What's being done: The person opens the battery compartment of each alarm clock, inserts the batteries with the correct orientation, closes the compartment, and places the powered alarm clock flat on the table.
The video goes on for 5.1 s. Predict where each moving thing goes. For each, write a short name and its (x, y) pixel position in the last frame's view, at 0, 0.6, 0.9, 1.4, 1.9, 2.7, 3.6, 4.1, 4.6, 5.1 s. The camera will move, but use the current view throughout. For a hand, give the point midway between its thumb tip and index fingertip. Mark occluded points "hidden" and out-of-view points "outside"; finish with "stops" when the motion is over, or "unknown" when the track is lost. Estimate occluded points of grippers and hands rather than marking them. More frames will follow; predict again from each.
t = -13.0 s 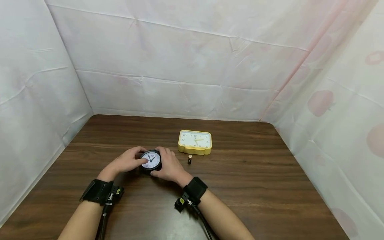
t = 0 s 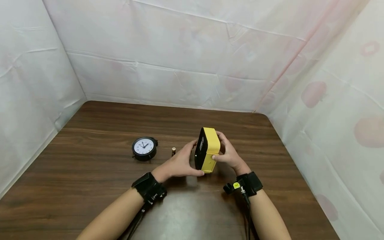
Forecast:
yellow rectangular alarm clock: (207, 150) (211, 155) (213, 156) (215, 160) (218, 161) (216, 162) (211, 163) stops
left hand: (200, 156) (205, 160) (205, 161) (206, 162) (209, 162) (209, 162) (209, 163) (209, 164) (209, 164) (207, 161)
right hand: (209, 144) (217, 148) (221, 152) (222, 158) (224, 160) (222, 162) (214, 170) stops

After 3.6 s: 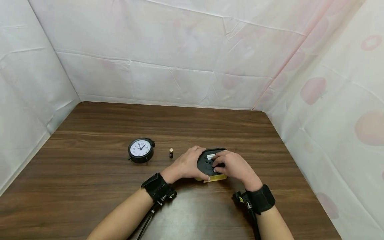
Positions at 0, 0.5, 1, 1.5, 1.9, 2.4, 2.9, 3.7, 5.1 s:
yellow rectangular alarm clock: (210, 164) (210, 164) (210, 164) (210, 165) (210, 165) (211, 165) (213, 164) (210, 169) (204, 180)
black battery compartment cover: hidden hidden hidden hidden hidden (211, 173) (209, 170) (202, 170) (196, 159)
left hand: (208, 164) (208, 165) (208, 165) (205, 162) (203, 161) (203, 160) (201, 161) (201, 157) (199, 166)
right hand: (213, 171) (213, 173) (214, 173) (214, 173) (213, 171) (215, 166) (216, 168) (208, 173) (198, 171)

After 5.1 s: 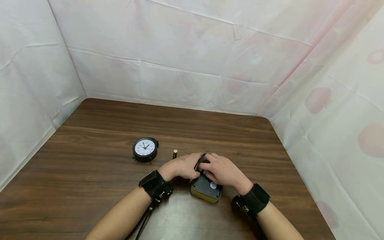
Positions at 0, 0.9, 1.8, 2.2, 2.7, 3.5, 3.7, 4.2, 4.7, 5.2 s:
black battery compartment cover: (200, 161) (198, 163) (200, 162) (201, 162) (212, 165) (219, 167) (220, 166) stops
left hand: (202, 168) (201, 168) (201, 169) (202, 169) (202, 164) (185, 164) (181, 160) (174, 156) stops
right hand: (201, 173) (200, 172) (204, 171) (205, 171) (214, 167) (224, 164) (225, 164) stops

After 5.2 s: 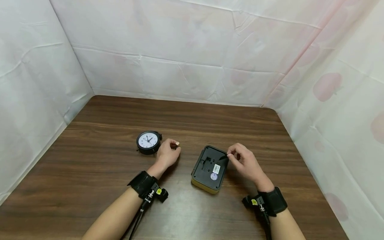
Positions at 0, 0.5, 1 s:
black and gold battery: (176, 145) (178, 146) (189, 147)
left hand: (177, 146) (180, 147) (191, 148)

